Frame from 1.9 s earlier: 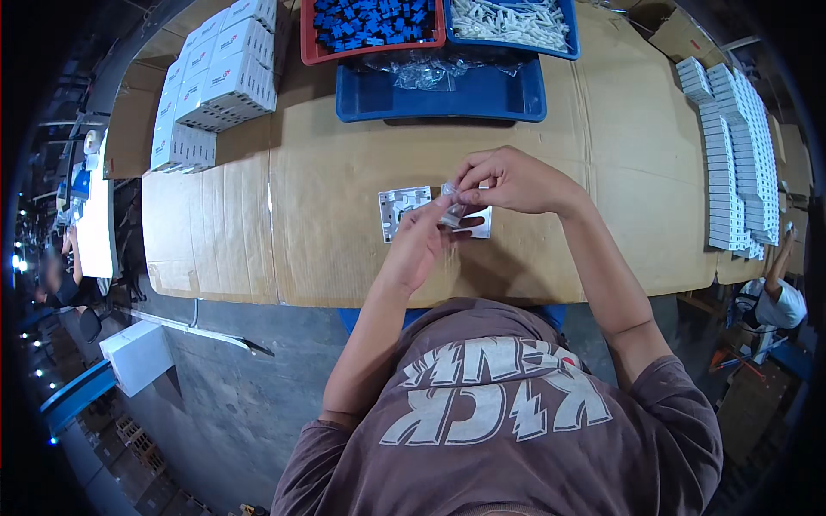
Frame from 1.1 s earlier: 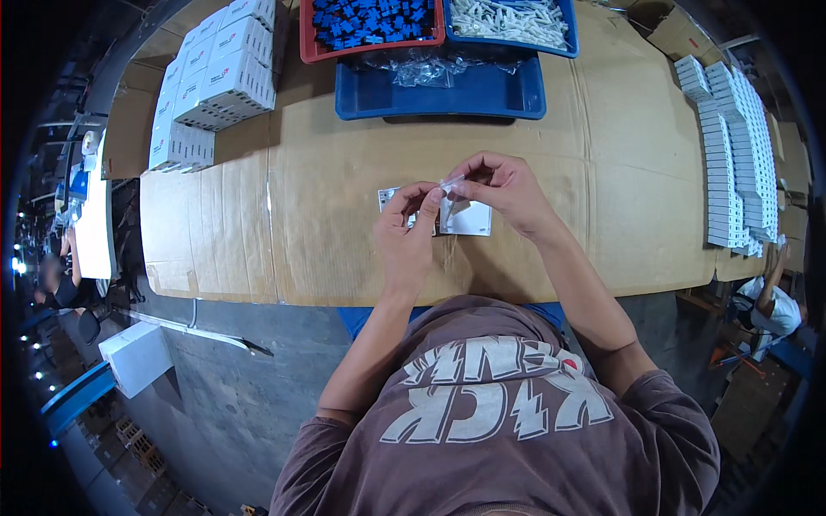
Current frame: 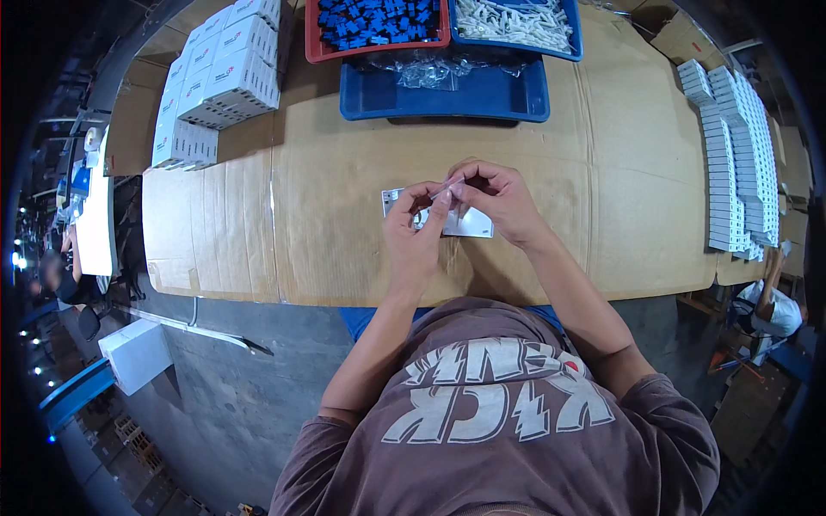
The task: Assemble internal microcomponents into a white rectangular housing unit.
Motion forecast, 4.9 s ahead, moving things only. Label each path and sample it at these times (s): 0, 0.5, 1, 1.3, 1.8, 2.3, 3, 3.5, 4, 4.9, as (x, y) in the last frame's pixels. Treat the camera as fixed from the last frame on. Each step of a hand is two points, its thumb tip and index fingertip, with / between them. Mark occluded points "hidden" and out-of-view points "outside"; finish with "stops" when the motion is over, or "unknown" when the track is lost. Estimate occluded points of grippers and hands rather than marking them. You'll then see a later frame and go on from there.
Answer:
small clear plastic bag of parts: (449, 196) (449, 202) (434, 194) (440, 193) (454, 195) (448, 197) (424, 201) (417, 207) (413, 213) (413, 213)
left hand: (441, 194)/(442, 191) (437, 196)/(435, 195) (420, 193)/(437, 192) (425, 200)/(435, 196) (434, 201)/(435, 194) (432, 209)/(430, 196) (417, 215)/(413, 193) (402, 220)/(402, 211) (396, 226)/(398, 211) (406, 246)/(400, 214)
right hand: (455, 190)/(452, 186) (458, 189)/(458, 189) (455, 187)/(445, 186) (463, 194)/(455, 188) (446, 209)/(450, 183) (453, 205)/(445, 180) (442, 210)/(435, 191) (437, 214)/(429, 201) (432, 216)/(428, 208) (440, 224)/(430, 215)

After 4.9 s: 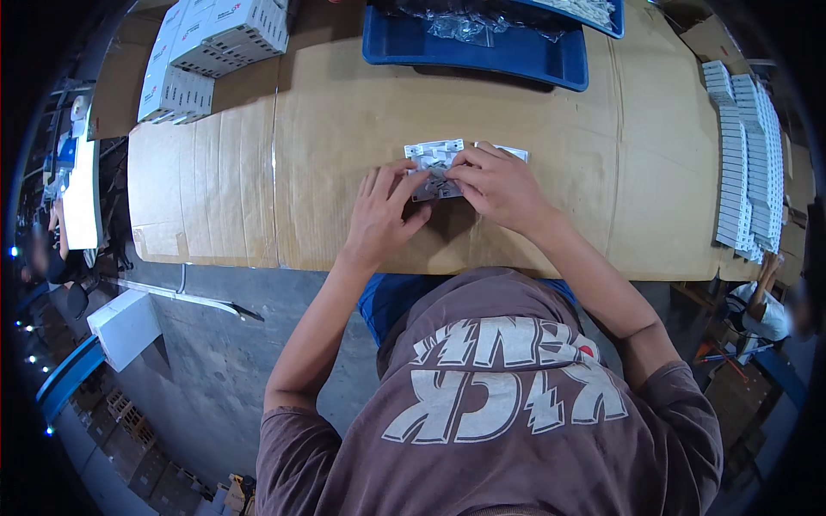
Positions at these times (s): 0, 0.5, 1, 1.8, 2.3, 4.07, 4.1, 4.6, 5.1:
small clear plastic bag of parts: (436, 173) (429, 170) (429, 170) (429, 170) (429, 170) (429, 170) (429, 170) (426, 187) (443, 190)
white housing base: (435, 170) (437, 173) (437, 173) (437, 173) (437, 173) (425, 163) (426, 164) (423, 185) (440, 191)
white housing lid with logo: (499, 173) (499, 173) (499, 173) (499, 173) (499, 173) (495, 175) (496, 177) (520, 129) (524, 130)
small blue connector: hidden hidden hidden hidden outside (408, 140) (408, 140) (412, 160) (465, 204)
left hand: (424, 209)/(420, 174) (432, 207)/(404, 155) (435, 204)/(407, 155) (432, 200)/(405, 154) (431, 207)/(406, 161) (440, 204)/(398, 159) (440, 204)/(399, 160) (436, 213)/(392, 160) (402, 170)/(438, 153)
right hand: (464, 187)/(453, 177) (491, 11)/outside outside unknown

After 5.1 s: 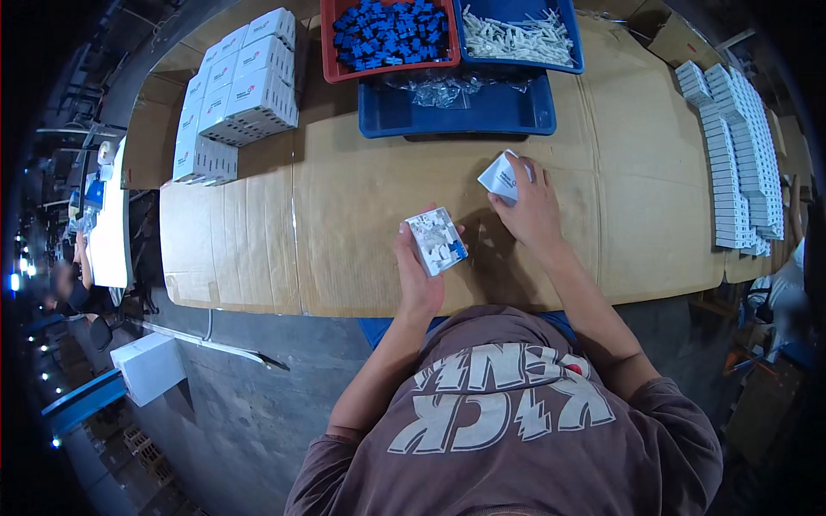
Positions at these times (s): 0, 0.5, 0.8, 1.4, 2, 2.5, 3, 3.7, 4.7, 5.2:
small clear plastic bag of parts: (434, 240) (450, 235) (455, 236) (454, 243) (461, 247) (461, 247) (457, 237) hidden hidden hidden
white housing base: (435, 241) (451, 235) (456, 236) (459, 240) (464, 246) (462, 247) (461, 242) (467, 248) (482, 224) (467, 224)
white housing lid with logo: (505, 178) (500, 177) (475, 200) (460, 220) (462, 228) (460, 230) (459, 230) (467, 240) (486, 235) (470, 235)
small blue connector: (458, 250) (474, 245) (481, 247) (483, 251) (487, 255) (485, 254) hidden hidden hidden hidden
left hand: (401, 226)/(433, 208) (411, 216)/(464, 208) (419, 216)/(472, 212) (421, 219)/(465, 211) (429, 222)/(470, 216) (427, 220)/(467, 218) (434, 219)/(468, 217) (424, 215)/(462, 209) (485, 250)/(479, 214) (471, 243)/(462, 214)
right hand: (495, 196)/(511, 153) (528, 152)/(477, 146) (484, 189)/(457, 177) (457, 229)/(439, 213) (460, 230)/(444, 225) (453, 232)/(440, 225) (451, 226)/(438, 226) (473, 256)/(452, 220) (507, 222)/(488, 201) (487, 240)/(480, 214)

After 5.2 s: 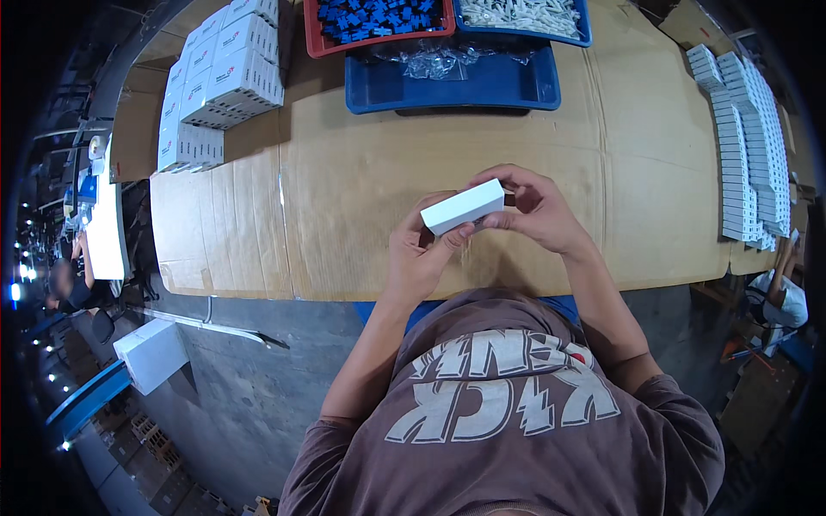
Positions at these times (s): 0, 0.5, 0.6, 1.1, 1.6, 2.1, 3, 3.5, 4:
white housing base: (463, 205) (483, 201) (484, 199) (475, 204) (474, 207) (472, 208) (478, 201) (469, 185) (521, 176)
white housing lid with logo: (466, 218) (484, 215) (488, 216) (478, 216) (476, 219) (473, 218) (483, 214) (494, 183) (529, 180)
small blue connector: hidden (467, 199) (459, 206) (449, 215) (446, 216) (445, 216) (510, 186) (525, 161) (540, 135)
left hand: (467, 226)/(457, 195) (464, 229)/(447, 183) (473, 230)/(460, 185) (467, 228)/(456, 196) (467, 230)/(455, 198) (461, 228)/(453, 200) (468, 232)/(458, 207) (443, 208)/(466, 203) (487, 246)/(467, 202)
right hand: (485, 223)/(477, 194) (479, 223)/(483, 169) (479, 223)/(482, 167) (490, 227)/(481, 188) (490, 222)/(486, 196) (486, 227)/(481, 198) (496, 225)/(492, 192) (502, 184)/(503, 142) (496, 212)/(536, 139)

